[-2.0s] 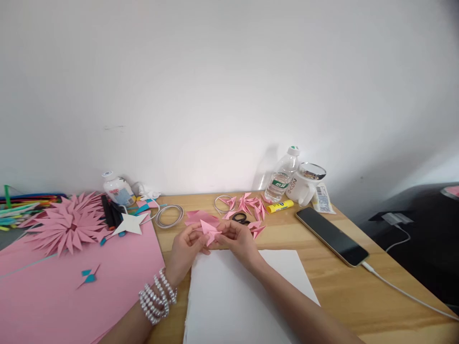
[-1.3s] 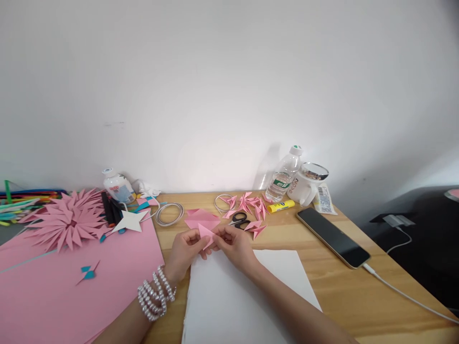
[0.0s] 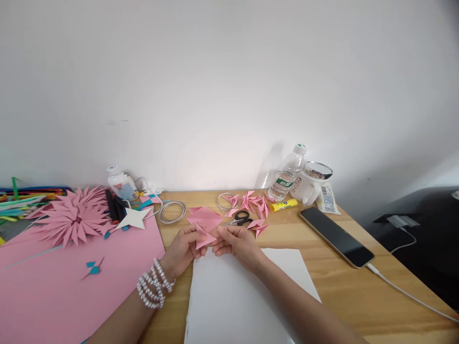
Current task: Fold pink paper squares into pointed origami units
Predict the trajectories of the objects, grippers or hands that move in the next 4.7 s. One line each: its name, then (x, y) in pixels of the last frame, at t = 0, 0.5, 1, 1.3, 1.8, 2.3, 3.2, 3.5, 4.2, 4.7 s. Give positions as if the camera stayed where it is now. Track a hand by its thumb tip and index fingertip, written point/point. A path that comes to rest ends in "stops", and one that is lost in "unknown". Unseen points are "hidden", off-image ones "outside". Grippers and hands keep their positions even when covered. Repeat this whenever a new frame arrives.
left hand: (208, 237)/(207, 236) (213, 240)/(211, 240) (218, 239)/(213, 243) (214, 234)/(211, 244) (214, 234)/(209, 243) (213, 233)/(206, 241) (214, 237)/(213, 241) (216, 237)/(212, 241) (213, 236)/(211, 243) (211, 232)/(210, 244)
right hand: (218, 230)/(213, 242) (214, 238)/(219, 252) (215, 234)/(217, 245) (212, 236)/(216, 248) (212, 236)/(215, 249) (212, 235)/(216, 248) (214, 235)/(214, 237) stops

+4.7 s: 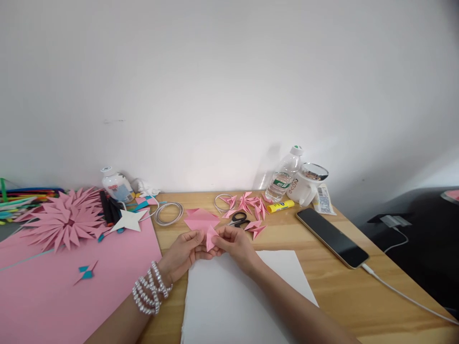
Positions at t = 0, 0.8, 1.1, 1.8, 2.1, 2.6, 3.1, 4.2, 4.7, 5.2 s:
left hand: (208, 234)/(208, 246) (212, 239)/(209, 249) (212, 239)/(210, 249) (212, 238)/(212, 247) (214, 240)/(210, 249) (213, 240)/(209, 249) (212, 238)/(211, 243) (213, 236)/(212, 235) (209, 237)/(212, 229) (210, 237)/(214, 236)
right hand: (211, 237)/(213, 242) (211, 238)/(214, 242) (211, 237)/(216, 241) (212, 237)/(217, 240) (211, 238)/(215, 243) (213, 234)/(217, 240) (210, 238)/(215, 241) (219, 235)/(215, 233) (213, 239)/(211, 225) (213, 236)/(210, 231)

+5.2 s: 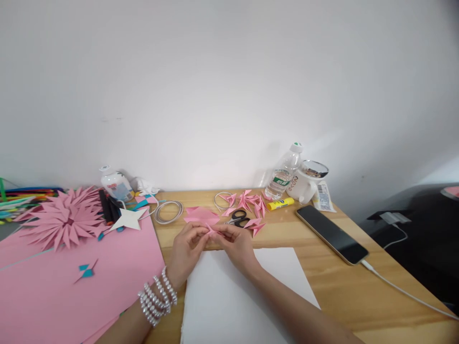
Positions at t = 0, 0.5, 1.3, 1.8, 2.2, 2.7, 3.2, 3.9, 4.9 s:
small folded pink origami unit: (212, 231) (210, 232) (212, 238) (210, 242) (210, 243) (210, 247) (212, 236) (210, 235) (208, 235)
right hand: (212, 235)/(209, 229) (214, 235)/(209, 232) (216, 239)/(213, 233) (215, 242)/(209, 238) (213, 247)/(208, 246) (211, 244)/(212, 247) (215, 236)/(216, 239) (213, 236)/(212, 236) (214, 236)/(212, 235)

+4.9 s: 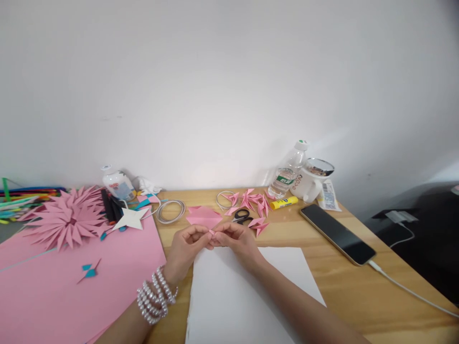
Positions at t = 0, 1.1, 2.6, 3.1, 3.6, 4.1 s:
small folded pink origami unit: (212, 234) (215, 243) (214, 237) (216, 238) (214, 230) (217, 232)
left hand: (214, 234)/(212, 232) (215, 238)/(217, 242) (216, 237)/(214, 239) (216, 240)/(215, 238) (213, 235)/(211, 224) (217, 236)/(213, 232)

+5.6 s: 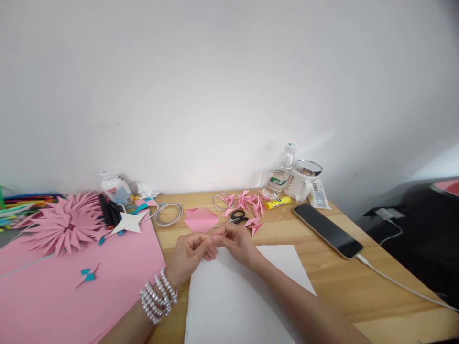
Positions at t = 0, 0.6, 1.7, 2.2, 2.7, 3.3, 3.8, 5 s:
small folded pink origami unit: (215, 239) (236, 206) hidden hidden hidden hidden hidden hidden
pink paper square: (201, 220) (201, 220) (202, 222) (203, 226) (202, 227) (203, 224) (196, 214) (196, 233)
left hand: (215, 239)/(217, 248) (219, 257)/(217, 246) (191, 232)/(195, 228) (190, 228)/(191, 224) (190, 226)/(190, 228) (189, 224)/(189, 226) (187, 218)/(183, 220) (199, 224)/(200, 215)
right hand: (213, 237)/(214, 240) (239, 207)/(236, 205) (316, 232)/(326, 212) (314, 229)/(324, 210) unknown

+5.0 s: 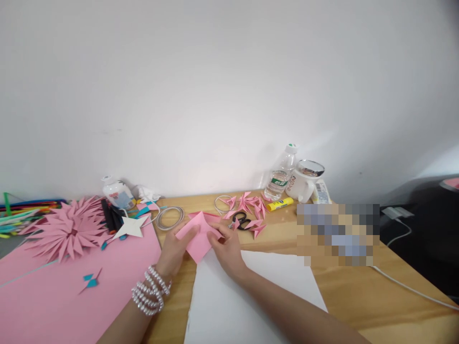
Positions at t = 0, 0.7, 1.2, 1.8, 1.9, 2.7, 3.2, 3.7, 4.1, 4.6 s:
pink paper square: (198, 237) (203, 236) (196, 231) (203, 223) (203, 222) (204, 229) (205, 228) (206, 232) stops
left hand: (200, 228)/(201, 218) (203, 231)/(205, 221) (197, 228)/(197, 225) (197, 226)/(199, 211) (204, 233)/(206, 223) (201, 228)/(201, 231) (202, 229)/(195, 227) (202, 228)/(201, 223) stops
right hand: (210, 233)/(206, 226) (208, 231)/(209, 240) unknown

